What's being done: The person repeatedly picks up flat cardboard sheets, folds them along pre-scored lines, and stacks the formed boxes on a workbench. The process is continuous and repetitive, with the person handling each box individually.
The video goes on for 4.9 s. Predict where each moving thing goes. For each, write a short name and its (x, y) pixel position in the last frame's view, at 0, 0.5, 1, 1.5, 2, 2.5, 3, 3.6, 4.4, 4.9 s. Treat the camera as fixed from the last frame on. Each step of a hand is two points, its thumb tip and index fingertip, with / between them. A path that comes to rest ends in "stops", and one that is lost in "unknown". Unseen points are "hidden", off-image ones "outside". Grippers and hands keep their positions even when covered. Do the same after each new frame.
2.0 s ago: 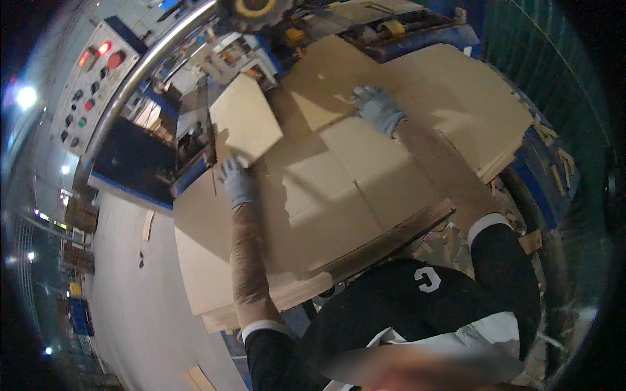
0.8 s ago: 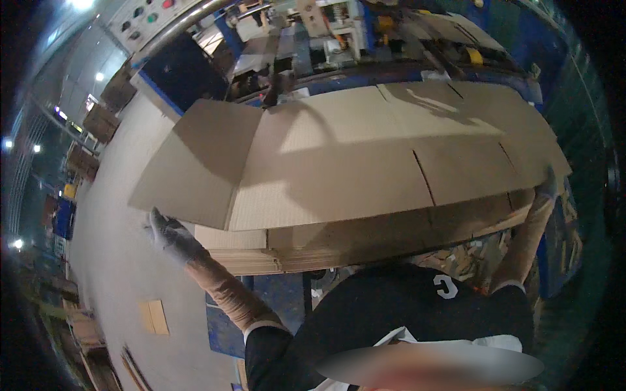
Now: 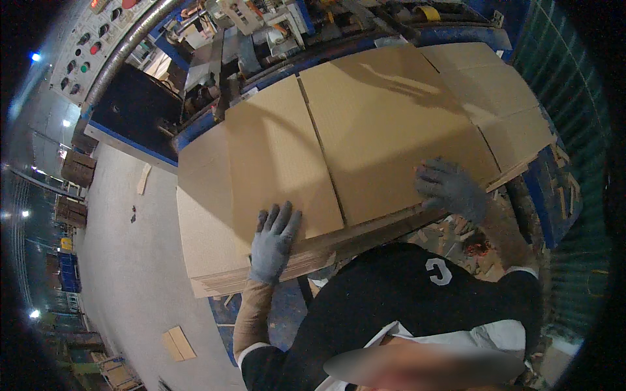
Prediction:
brown cardboard box blank: (352, 147) (330, 105) (317, 80) hidden hidden hidden hidden hidden hidden hidden
brown cardboard box blank: hidden (330, 187) (330, 187) (330, 187) (330, 187) (343, 168) (358, 144) (330, 64) hidden hidden
left hand: (288, 233)/(298, 209) (264, 183)/(257, 156) (286, 136)/(279, 111) (212, 227)/(194, 248) (220, 241)/(203, 257) (206, 250)/(198, 241) (287, 233)/(297, 207) (264, 127)/(253, 109) (178, 274)/(177, 272) (268, 250)/(263, 229)
right hand: (428, 208)/(421, 183) (406, 174)/(402, 137) (405, 101)/(403, 81) (466, 97)/(470, 86) (507, 118)/(513, 106) (533, 142)/(536, 125) (452, 199)/(440, 183) (395, 96)/(398, 74) (537, 127)/(541, 122) (463, 210)/(454, 197)

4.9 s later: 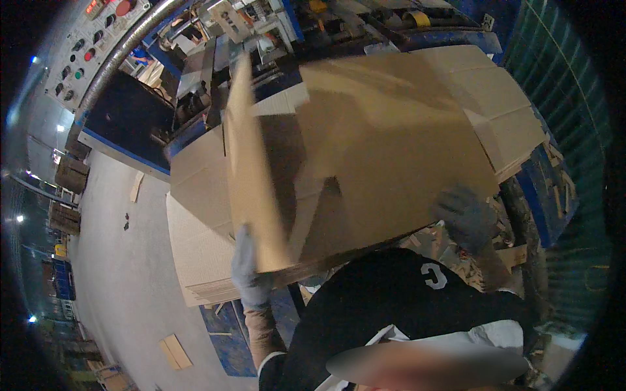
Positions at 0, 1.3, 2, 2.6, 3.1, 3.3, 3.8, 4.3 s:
brown cardboard box blank: hidden (356, 142) (340, 150) (339, 121) (351, 161) (342, 150) (315, 69) hidden
left hand: (260, 258)/(254, 237) (183, 259)/(181, 273) (141, 267)/(127, 266) (136, 232)/(124, 226) (287, 254)/(294, 229) (285, 237)/(294, 212) (246, 133)/(227, 119) (192, 268)/(184, 277)
right hand: (454, 214)/(444, 201) (502, 135)/(514, 133) (519, 115)/(526, 109) (538, 93)/(541, 89) (438, 222)/(426, 208) (425, 205)/(417, 180) (376, 99)/(381, 79) (531, 140)/(536, 136)

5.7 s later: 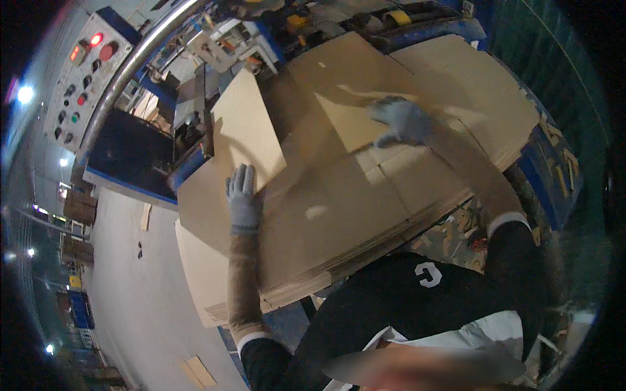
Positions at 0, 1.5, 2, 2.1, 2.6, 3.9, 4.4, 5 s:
brown cardboard box blank: (347, 181) (324, 169) (349, 181) (347, 182) (309, 120) hidden hidden hidden
brown cardboard box blank: hidden hidden hidden hidden (344, 185) (326, 165) (348, 175) (300, 97)
left hand: (258, 188)/(251, 166) (121, 265)/(123, 256) (275, 284)/(265, 264) (296, 275)/(299, 252) (271, 189)/(264, 164) (154, 278)/(152, 273) (294, 271)/(300, 246) (259, 160)/(243, 141)
right hand: (380, 146)/(371, 113) (517, 113)/(520, 105) (450, 224)/(441, 211) (440, 228)/(426, 217) (383, 147)/(374, 116) (536, 91)/(528, 85) (440, 223)/(427, 209) (360, 118)/(352, 91)

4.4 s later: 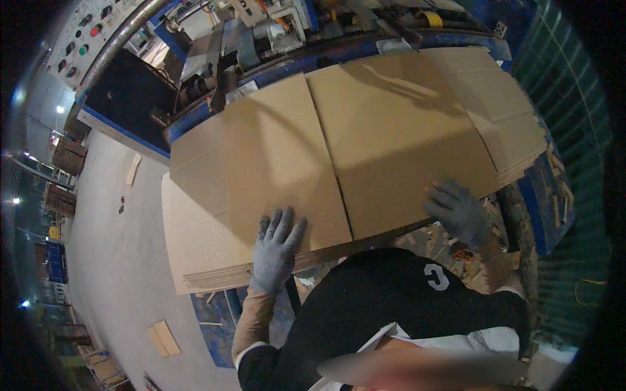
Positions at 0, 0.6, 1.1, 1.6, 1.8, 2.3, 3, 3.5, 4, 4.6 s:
brown cardboard box blank: (357, 154) (322, 69) hidden hidden hidden hidden hidden hidden hidden hidden
brown cardboard box blank: hidden (355, 144) (355, 144) (341, 150) (340, 154) (352, 149) (320, 58) hidden hidden hidden
left hand: (287, 244)/(297, 219) (268, 123)/(255, 101) (187, 250)/(179, 261) (158, 253)/(144, 241) (170, 253)/(161, 243) (296, 229)/(306, 205) (250, 131)/(223, 108) (179, 248)/(171, 255) (177, 258)/(177, 264) (273, 241)/(279, 214)
right hand: (440, 220)/(432, 204) (378, 102)/(376, 75) (512, 142)/(524, 139) (546, 122)/(547, 114) (543, 142)/(547, 128) (434, 209)/(427, 189) (401, 94)/(408, 73) (513, 146)/(516, 136) (547, 74)/(543, 66) (441, 211)/(432, 200)

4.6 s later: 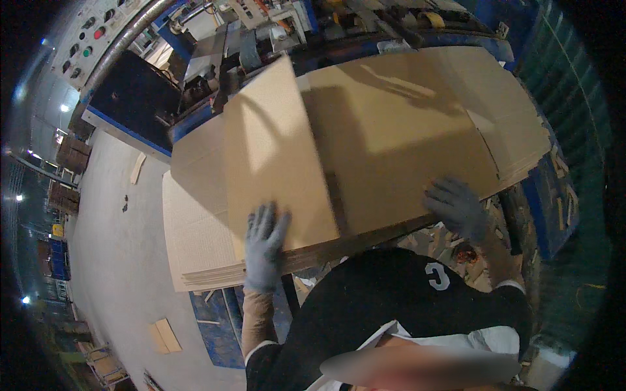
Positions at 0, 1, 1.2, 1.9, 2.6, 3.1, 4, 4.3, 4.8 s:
brown cardboard box blank: hidden (336, 152) (336, 152) (331, 141) (351, 155) (329, 96) hidden hidden hidden
brown cardboard box blank: hidden hidden hidden hidden hidden (346, 175) (346, 175) (331, 143) (343, 159)
left hand: (272, 240)/(278, 213) (196, 226)/(179, 245) (196, 242)/(186, 259) (125, 230)/(125, 219) (285, 241)/(293, 216) (291, 158)/(288, 133) (180, 247)/(174, 258) (135, 252)/(124, 241) (190, 255)/(179, 243)
right hand: (440, 212)/(431, 201) (487, 127)/(492, 120) (511, 136)/(515, 131) (529, 134)/(529, 130) (445, 220)/(433, 207) (410, 136)/(404, 113) (519, 133)/(522, 123) (531, 130)/(530, 123) (526, 167)/(530, 153)

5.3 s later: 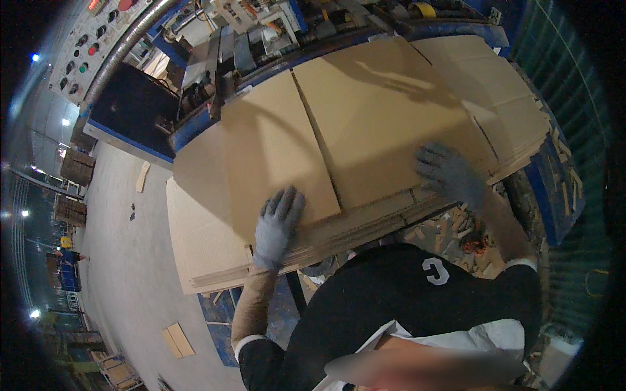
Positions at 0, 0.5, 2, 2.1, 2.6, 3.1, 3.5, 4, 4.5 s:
brown cardboard box blank: (347, 137) (312, 71) hidden hidden hidden hidden hidden hidden hidden
brown cardboard box blank: hidden (349, 151) (343, 145) (344, 141) (341, 159) (343, 125) (317, 73) hidden hidden
left hand: (293, 216)/(300, 193) (262, 126)/(235, 107) (176, 273)/(168, 268) (166, 267)/(155, 265) (220, 249)/(208, 236) (282, 211)/(286, 184) (261, 129)/(245, 107) (196, 239)/(185, 249) (169, 259)/(164, 261)
right hand: (424, 187)/(418, 165) (380, 94)/(379, 71) (539, 119)/(540, 110) (541, 111)/(540, 101) (469, 186)/(471, 163) (406, 181)/(401, 145) (366, 97)/(366, 73) (514, 126)/(520, 120) (542, 117)/(543, 110)

